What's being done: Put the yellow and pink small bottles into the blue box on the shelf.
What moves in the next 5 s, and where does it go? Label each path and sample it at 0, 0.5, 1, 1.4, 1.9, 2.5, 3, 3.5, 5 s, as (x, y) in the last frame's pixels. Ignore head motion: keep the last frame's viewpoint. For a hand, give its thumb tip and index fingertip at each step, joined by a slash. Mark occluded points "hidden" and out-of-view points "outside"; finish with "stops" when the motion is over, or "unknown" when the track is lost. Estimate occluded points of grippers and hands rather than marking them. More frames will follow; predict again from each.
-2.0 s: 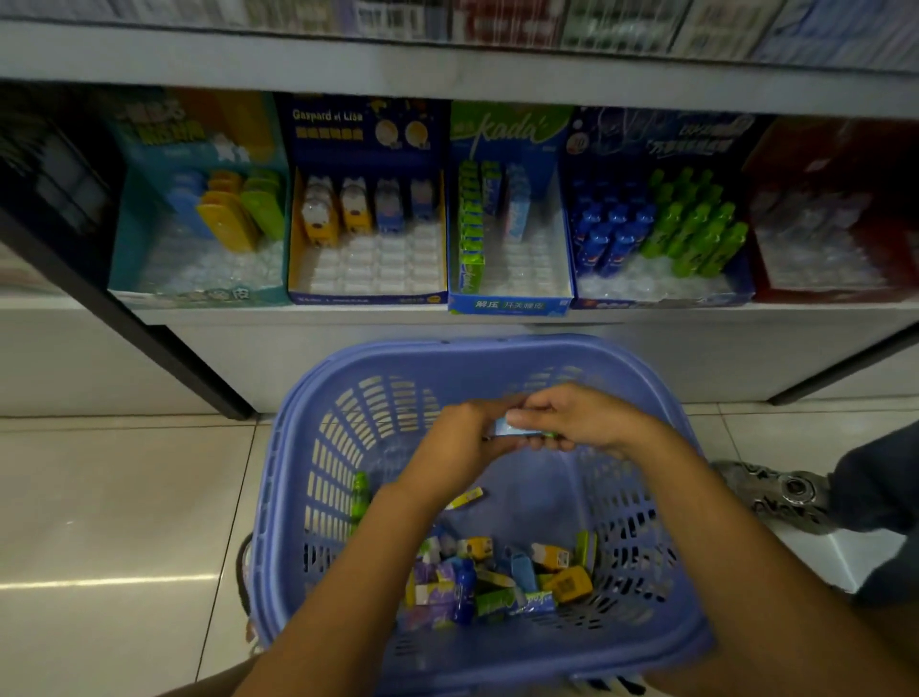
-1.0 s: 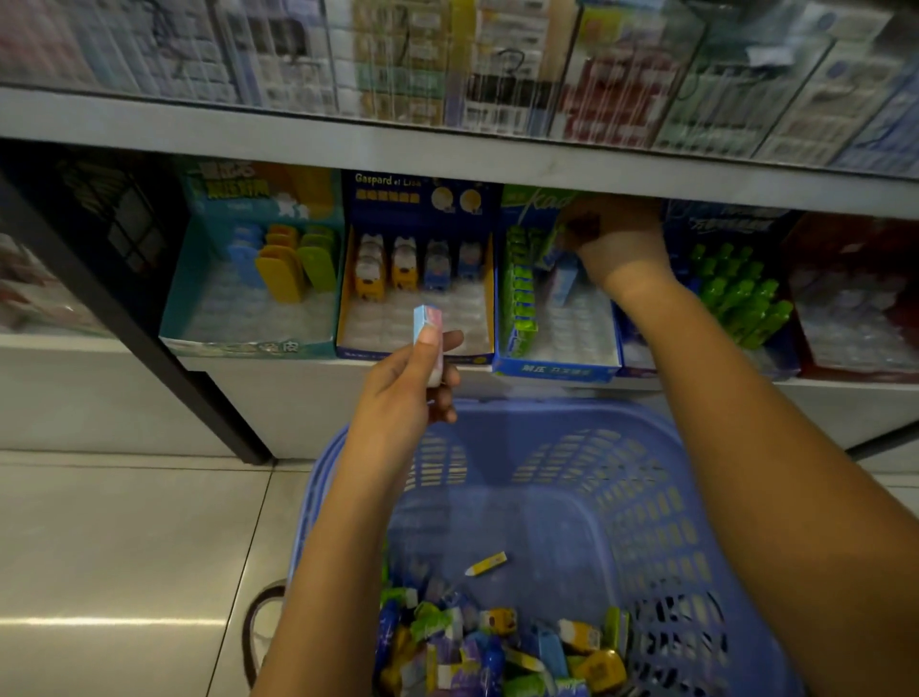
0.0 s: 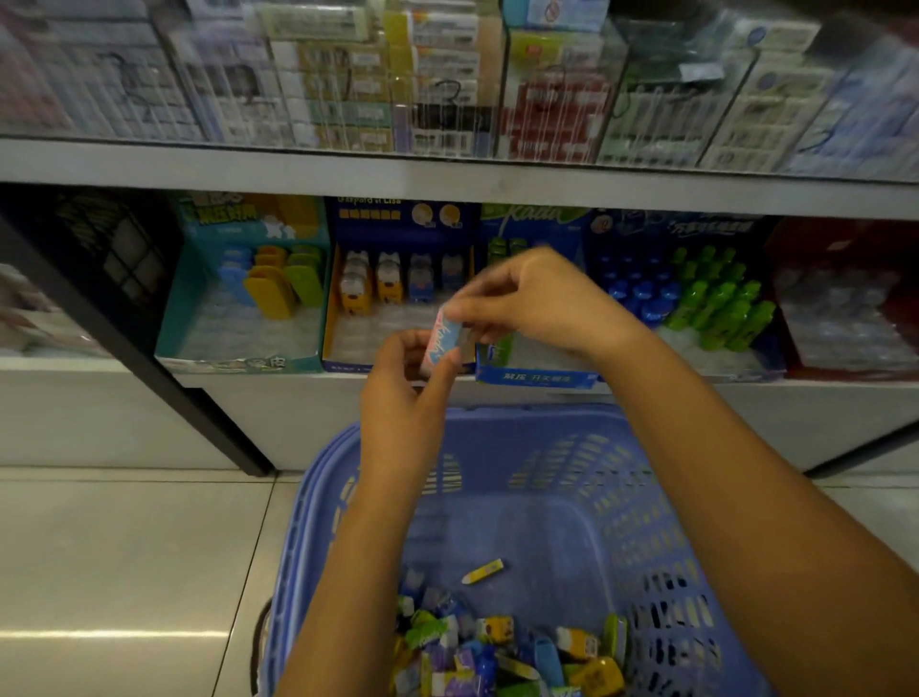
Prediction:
pink and blue eraser: (442, 342) (550, 270) (547, 292) stops
small yellow bottle with white cap: (577, 642) (577, 642) (577, 642) (577, 642) (568, 638) (551, 524) (560, 294) (404, 273) hidden
small yellow bottle with white cap: (495, 629) (495, 629) (495, 629) (495, 629) (495, 629) (523, 582) (504, 355) (333, 330) (324, 316)
left hand: (453, 345)/(441, 340) (465, 340)/(462, 311) (529, 378)/(504, 307) (528, 367)/(526, 375) (468, 611)/(467, 601) (524, 585)/(510, 588) (511, 351)/(513, 363) (337, 317)/(350, 328) (324, 316)/(326, 307)
right hand: (443, 306)/(449, 312) (569, 263)/(566, 250) (559, 284)/(554, 274) (544, 322)/(561, 299) (585, 652)/(579, 617) (552, 524)/(550, 530) (568, 296)/(545, 281) (401, 273)/(399, 256) (337, 311)/(340, 301)

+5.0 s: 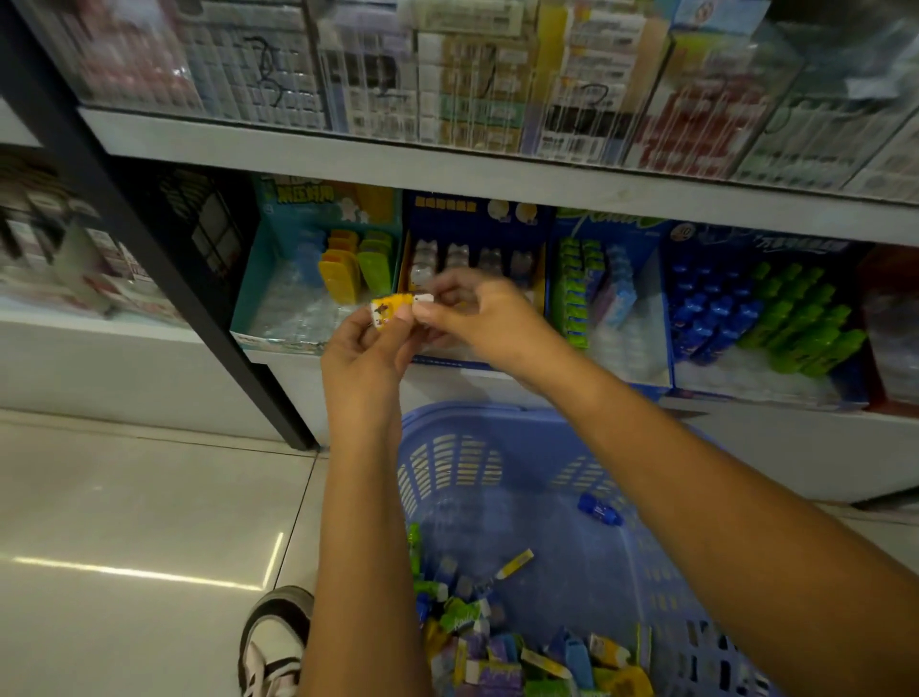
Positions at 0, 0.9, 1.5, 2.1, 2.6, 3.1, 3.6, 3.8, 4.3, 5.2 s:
small yellow bottle with white cap: (399, 308) (418, 297) stops
flat yellow case: (623, 683) (623, 683) (628, 689) (666, 323) (515, 264) (347, 272) (337, 292) stops
yellow and purple eraser: hidden hidden hidden (569, 338) (437, 289) (310, 323) (296, 330) (301, 321) (589, 320) (646, 253)
left hand: (401, 308)/(400, 298) (454, 378)/(454, 406) (549, 655)/(526, 646) (571, 349)/(600, 363) (454, 291)/(464, 305) (323, 320)/(337, 324) (307, 324)/(321, 326) (300, 311)/(323, 312) (555, 306)/(590, 330) (590, 378)/(581, 309)
right hand: (414, 304)/(415, 293) (449, 335)/(465, 333) outside/(628, 667) (661, 340)/(636, 315) (516, 261)/(508, 246) (350, 263)/(337, 227) (323, 272)/(339, 275) (364, 297)/(330, 245) (597, 335)/(600, 314) (671, 227)/(667, 232)

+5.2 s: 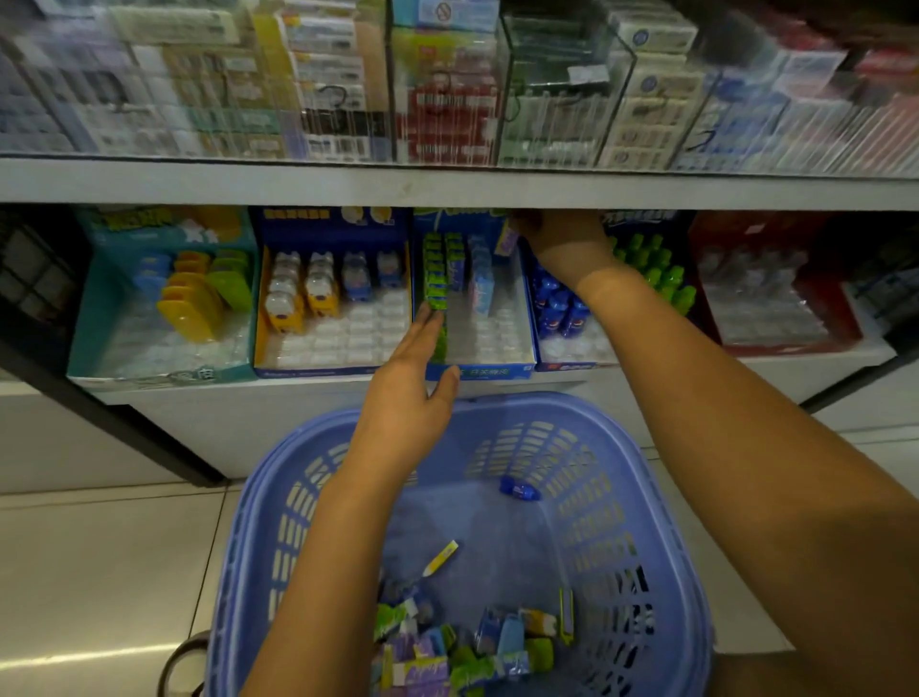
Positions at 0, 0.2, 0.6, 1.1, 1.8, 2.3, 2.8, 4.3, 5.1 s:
yellow and purple eraser: (441, 558) (441, 558) (441, 558) (441, 558) (441, 558) (445, 555) (441, 488) (270, 361) (432, 331)
small yellow bottle with white cap: (538, 622) (538, 622) (538, 622) (538, 622) (538, 622) (536, 621) (504, 495) (320, 308) (319, 310)
left hand: (454, 365)/(438, 301) (453, 365)/(439, 302) (453, 363)/(439, 301) (457, 364)/(440, 301) (465, 451)/(464, 470) (437, 563)/(432, 555) (437, 504)/(434, 510) (276, 357)/(275, 352) (418, 336)/(411, 323)
right hand: (519, 212)/(522, 217) (511, 219)/(510, 231) (502, 226)/(501, 223) (504, 234)/(499, 231) (500, 461)/(521, 450) (547, 625)/(545, 603) (502, 497)/(483, 484) (328, 309)/(315, 288) (451, 324)/(451, 312)

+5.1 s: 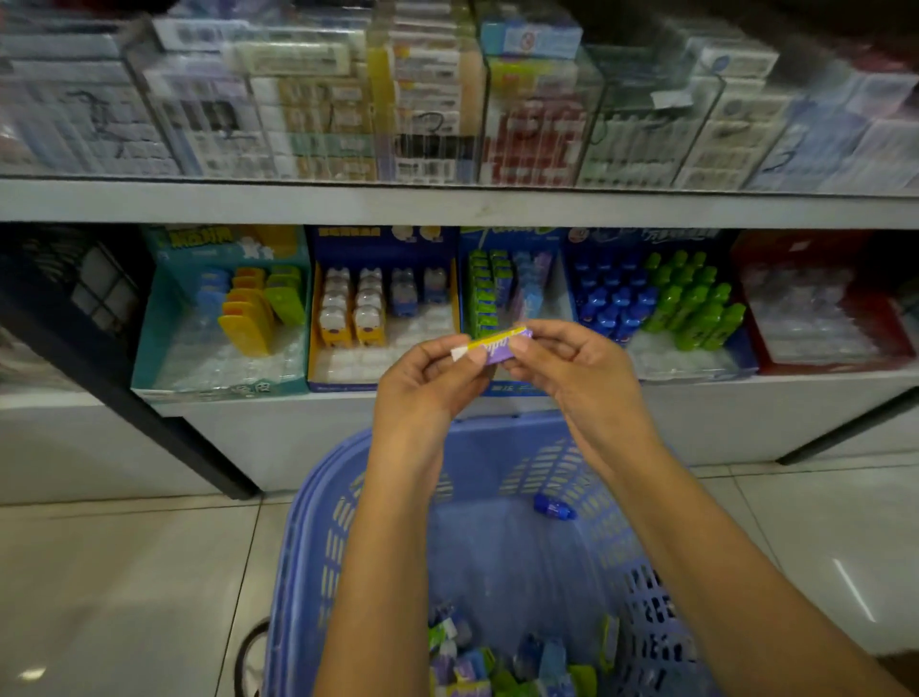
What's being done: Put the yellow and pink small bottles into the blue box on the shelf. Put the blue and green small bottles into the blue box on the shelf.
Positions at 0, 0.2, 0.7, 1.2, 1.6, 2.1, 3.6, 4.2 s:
yellow and purple eraser: (492, 346) (588, 280) (550, 267) (545, 275) stops
blue mini cola bottle: (554, 507) (554, 507) (554, 507) (554, 507) (554, 507) (547, 503) (457, 354) (681, 309)
small blue bottle with gray cap: hidden hidden hidden hidden hidden hidden (427, 355) (535, 361)
left hand: (478, 352)/(471, 338) (499, 347)/(484, 308) (499, 369)/(484, 318) (499, 369)/(482, 316) (514, 454)/(502, 472) (402, 584)/(402, 587) (409, 335)/(437, 339) (524, 346)/(540, 361)
right hand: (512, 340)/(512, 328) (605, 277)/(602, 262) (547, 251)/(541, 251) (541, 271)/(537, 259) (552, 452)/(578, 447) (558, 524)/(560, 489) (458, 359)/(451, 330) (691, 307)/(692, 283)

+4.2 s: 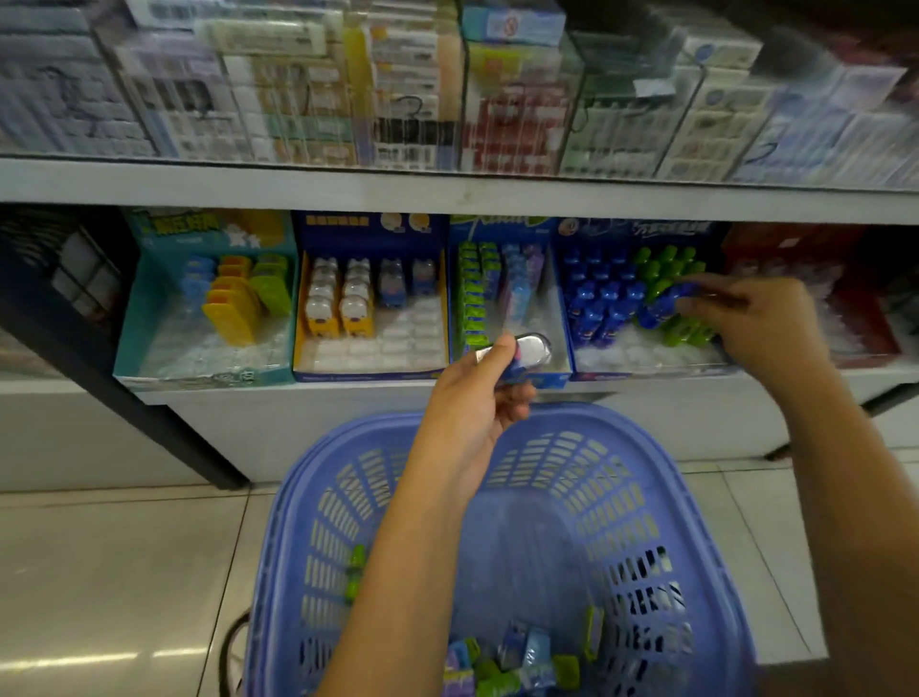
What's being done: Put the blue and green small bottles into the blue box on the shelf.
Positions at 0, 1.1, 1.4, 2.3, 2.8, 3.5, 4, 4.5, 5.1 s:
blue mini cola bottle: (666, 303) (643, 319) stops
small blue bottle with gray cap: (520, 354) (523, 342) (449, 293) (424, 287) (424, 287) (424, 287) (424, 287) hidden hidden
small blue bottle with gray cap: (513, 642) (513, 642) (513, 642) (513, 642) (513, 572) (513, 494) (491, 378) (423, 295) hidden
small blue bottle with gray cap: hidden hidden hidden hidden hidden (469, 551) (442, 410) (356, 348) (375, 326)
left hand: (508, 338)/(523, 353) (499, 344)/(520, 332) (429, 320)/(426, 300) (430, 391)/(433, 414) (466, 633)/(457, 629) (470, 539)/(464, 542) (443, 381)/(462, 389) (351, 353)/(361, 336) (382, 340)/(365, 312)
right hand: (677, 301)/(679, 278) (546, 338)/(542, 317) (458, 289)/(463, 268) (445, 334)/(459, 343) (512, 662)/(519, 636) (512, 496)/(502, 485) (489, 372)/(503, 341) (426, 292)/(423, 274) (359, 295)/(377, 301)

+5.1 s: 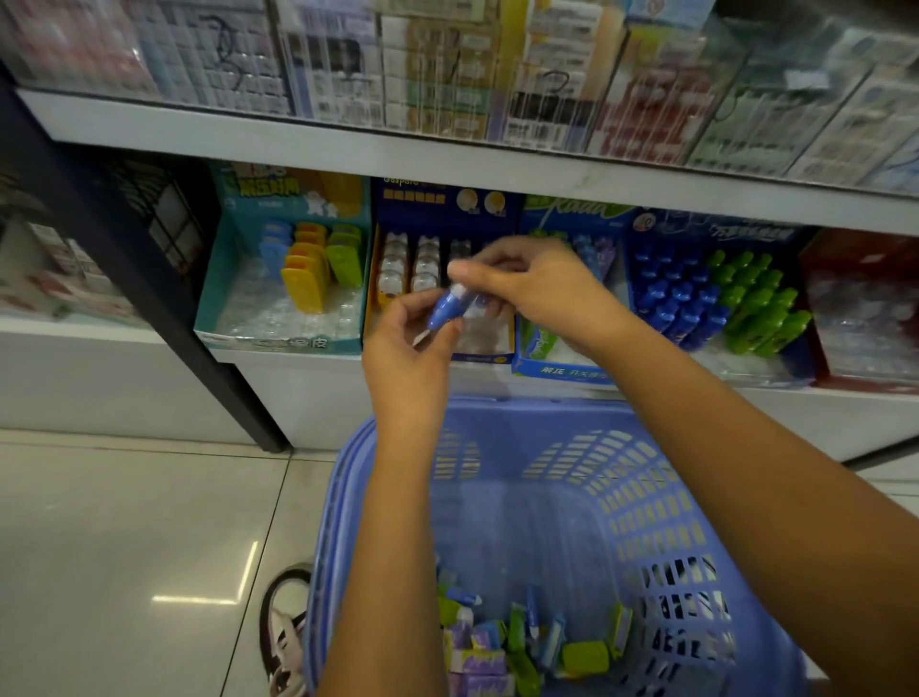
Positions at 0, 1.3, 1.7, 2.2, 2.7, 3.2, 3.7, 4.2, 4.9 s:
small blue bottle with gray cap: (451, 305) (459, 282) stops
flat light blue case: hidden hidden hidden (550, 560) (550, 453) (500, 362) (443, 349) (514, 357) (540, 351)
green and blue eraser: (551, 644) (551, 644) (563, 615) (576, 580) (583, 489) (598, 387) (580, 272) (576, 255) (567, 269)
green and blue eraser: (461, 595) (461, 595) (471, 583) (482, 570) (507, 440) (438, 341) (402, 326) (474, 333) (496, 334)
left hand: (457, 319)/(445, 290) (512, 503)/(505, 507) (479, 608)/(460, 585) (476, 560)/(461, 565) (543, 443)/(530, 454) (480, 337)/(462, 350) (437, 313)/(442, 335) (511, 321)/(510, 346) (539, 336)/(538, 343)
right hand: (446, 272)/(458, 279) (568, 546)/(557, 514) (574, 661)/(524, 596) (549, 563)/(574, 575) (540, 465)/(560, 468) (598, 364)/(550, 364) (569, 287)/(559, 251) (584, 251)/(580, 233) (559, 273)/(565, 246)

